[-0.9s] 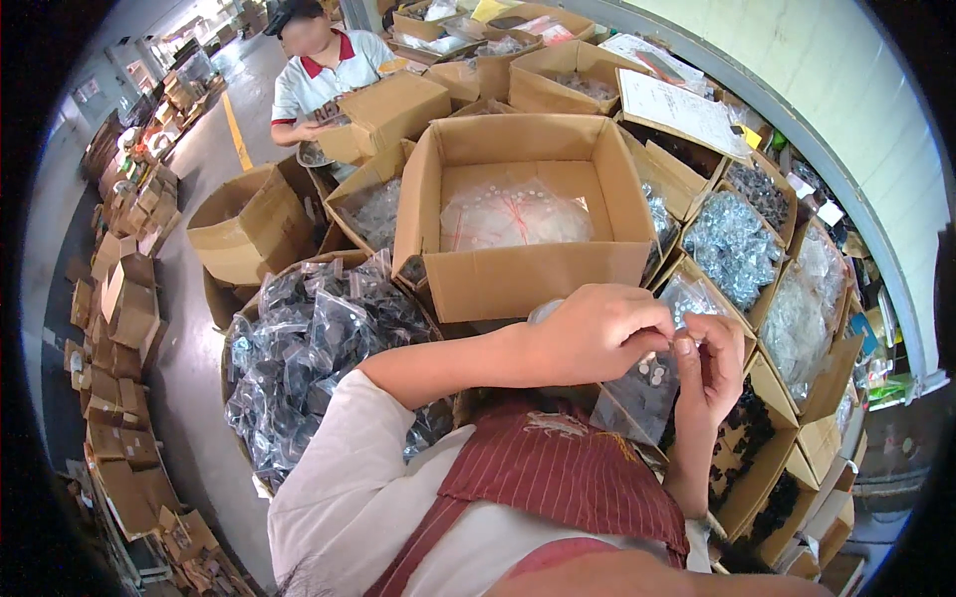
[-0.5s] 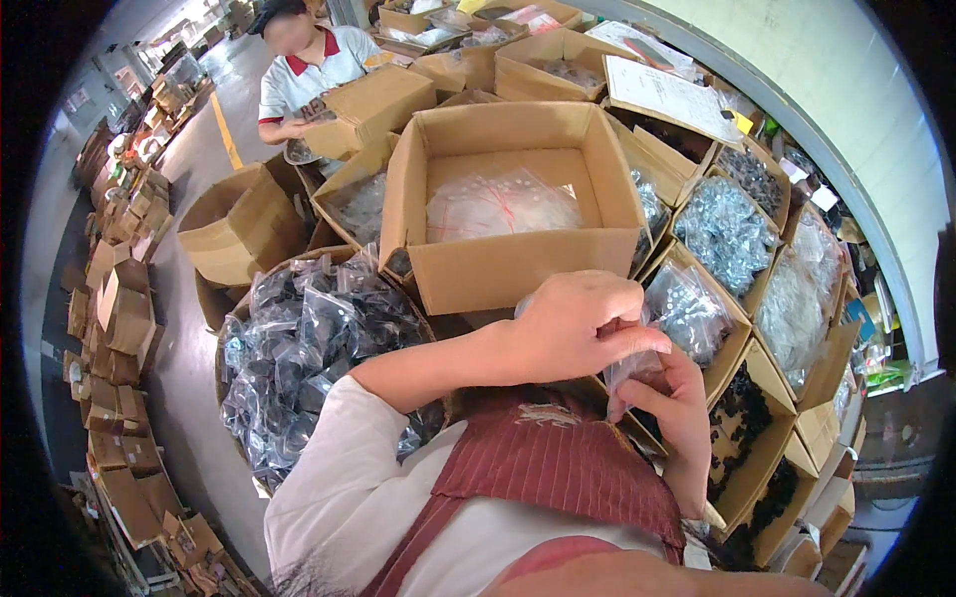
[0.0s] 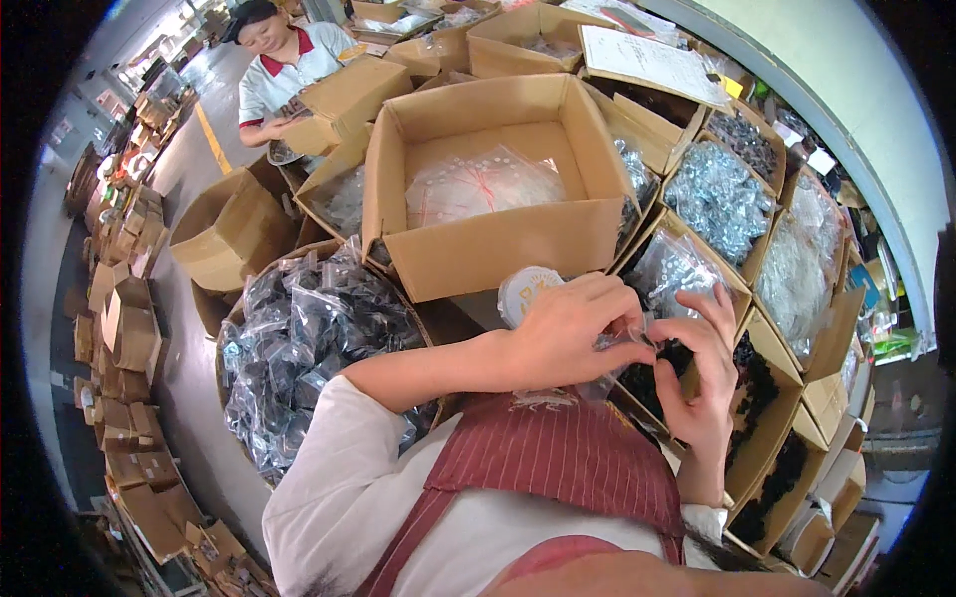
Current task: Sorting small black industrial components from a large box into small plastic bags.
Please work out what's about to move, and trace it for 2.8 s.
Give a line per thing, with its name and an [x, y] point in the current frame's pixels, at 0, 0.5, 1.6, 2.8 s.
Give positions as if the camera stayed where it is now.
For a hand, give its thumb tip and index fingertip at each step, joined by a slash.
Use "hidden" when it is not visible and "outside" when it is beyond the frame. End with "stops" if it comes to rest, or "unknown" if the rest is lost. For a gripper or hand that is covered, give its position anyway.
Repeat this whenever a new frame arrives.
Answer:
small clear plastic zip bag: [612, 355] [588, 284] [667, 386] [622, 373]
left hand: [644, 357]/[625, 330] [628, 327]/[655, 278] [671, 394]/[675, 380] [639, 390]/[642, 380]
right hand: [674, 360]/[666, 328] [649, 397]/[623, 350] [635, 381]/[643, 363] [701, 340]/[676, 327]

